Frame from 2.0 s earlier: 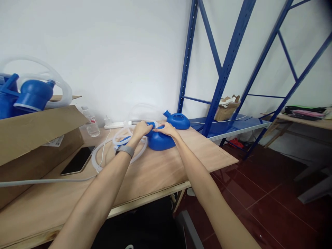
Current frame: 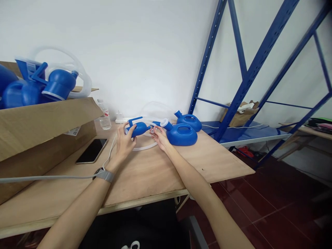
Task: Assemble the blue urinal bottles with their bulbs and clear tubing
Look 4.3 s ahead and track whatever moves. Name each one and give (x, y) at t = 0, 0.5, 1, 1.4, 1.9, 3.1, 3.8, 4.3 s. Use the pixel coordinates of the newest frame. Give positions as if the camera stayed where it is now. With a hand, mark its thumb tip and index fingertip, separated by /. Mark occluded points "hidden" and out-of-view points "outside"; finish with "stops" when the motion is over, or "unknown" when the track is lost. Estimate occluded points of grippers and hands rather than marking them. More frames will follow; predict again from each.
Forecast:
blue bulb with handle and lid: (138, 129) (140, 132) (141, 137) (141, 134) (139, 134) (139, 134) stops
left hand: (133, 136)/(136, 125) (136, 139)/(142, 131) (139, 140)/(142, 134) (134, 136)/(137, 130) (132, 132)/(127, 124) (136, 134)/(135, 131) (131, 133)/(130, 130) (131, 133)/(130, 129)

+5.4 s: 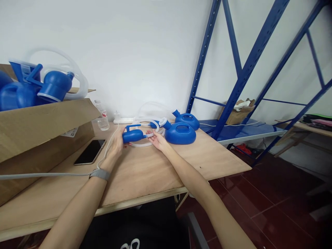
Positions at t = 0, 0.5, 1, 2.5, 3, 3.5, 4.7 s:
blue bulb with handle and lid: (133, 136) (132, 135) (130, 134) (130, 134) (125, 133) stops
clear tubing with white cap: (146, 143) (144, 143) (146, 140) (157, 133) (152, 130) (152, 130) (155, 131)
right hand: (151, 129)/(151, 130) (149, 134)/(147, 124) (143, 139)/(143, 136) (138, 141)/(139, 139) (144, 138)/(142, 133) stops

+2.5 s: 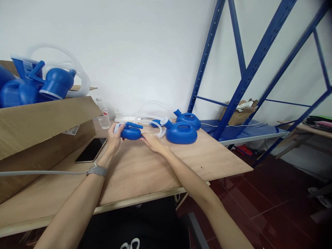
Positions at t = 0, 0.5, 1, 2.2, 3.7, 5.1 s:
blue bulb with handle and lid: (131, 133) (126, 132) (125, 132) (128, 133) (131, 135) (136, 139)
left hand: (124, 125)/(122, 128) (117, 124)/(117, 128) (116, 124)/(117, 128) (119, 125)/(119, 129) (120, 128)/(121, 130) (129, 134)/(126, 132)
right hand: (139, 140)/(140, 138) (145, 137)/(143, 132) (143, 137)/(145, 133) (143, 138)/(143, 133) (141, 135)/(144, 136) (144, 138)/(147, 142)

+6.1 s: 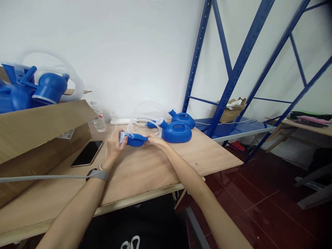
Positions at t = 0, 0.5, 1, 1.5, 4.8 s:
blue bulb with handle and lid: (135, 140) (128, 137) (127, 136) (128, 136) (138, 140)
clear tubing with white cap: (155, 132) (156, 131) (156, 131) (156, 131) (134, 126)
left hand: (125, 136)/(123, 132) (115, 130)/(118, 133) stops
right hand: (140, 135)/(141, 136) (139, 138)/(137, 140) (137, 141)/(135, 137) (138, 142)/(137, 141) (148, 137)/(143, 131)

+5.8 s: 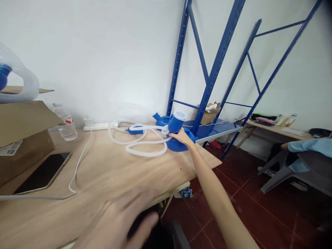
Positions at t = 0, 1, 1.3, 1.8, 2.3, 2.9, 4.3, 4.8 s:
blue urinal bottle: (179, 141) (187, 139) (190, 140) (189, 139) (188, 139) (180, 142) (170, 125) (171, 123)
blue urinal bottle: (164, 121) (164, 121) (164, 121) (164, 121) (164, 121) (169, 123) (113, 116) (118, 96)
blue bulb with handle and lid: (176, 122) (184, 123) (181, 123) (181, 123) (185, 126) (197, 132) (167, 114) (162, 124)
blue bulb with handle and lid: (136, 129) (136, 129) (136, 129) (127, 131) (126, 128) stops
clear tubing with white cap: (146, 145) (152, 141) (151, 135) (152, 136) (154, 145) (155, 146) (149, 128) (146, 130)
clear tubing with white cap: (124, 114) (124, 114) (120, 118) (122, 116) (135, 114) (139, 110) (73, 112) (64, 107)
left hand: (145, 198)/(150, 183) (131, 140)/(131, 141) (127, 144)/(128, 141) (131, 142)/(129, 136) (138, 125)/(138, 118) (157, 119)/(165, 112) (110, 113)/(107, 104) (111, 97)/(107, 93)
right hand: (168, 135)/(169, 129) (173, 133)/(176, 126) (172, 130)/(176, 128) (173, 132)/(176, 129) (173, 134)/(176, 127) (178, 139)/(179, 129) (162, 123)/(162, 117) (160, 119)/(162, 114)

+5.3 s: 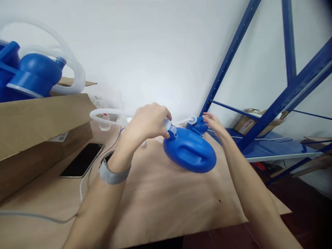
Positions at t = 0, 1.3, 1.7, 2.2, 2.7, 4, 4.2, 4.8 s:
blue urinal bottle: (189, 150) (170, 170) (170, 169) (175, 166) (177, 158) (184, 155) stops
blue bulb with handle and lid: (156, 129) (156, 129) (156, 129) (156, 129) (156, 129) (137, 142) (136, 143) (131, 150)
clear tubing with white cap: (106, 115) (85, 136) (85, 140) (107, 128) (118, 136) (134, 121) (130, 121) (124, 131)
left hand: (168, 135)/(168, 119) (151, 140)/(152, 144) (143, 128)/(147, 122) (129, 130)/(134, 126) (141, 152)/(143, 148) (144, 154)/(143, 143) (143, 154)/(139, 143) (129, 149)/(126, 150)

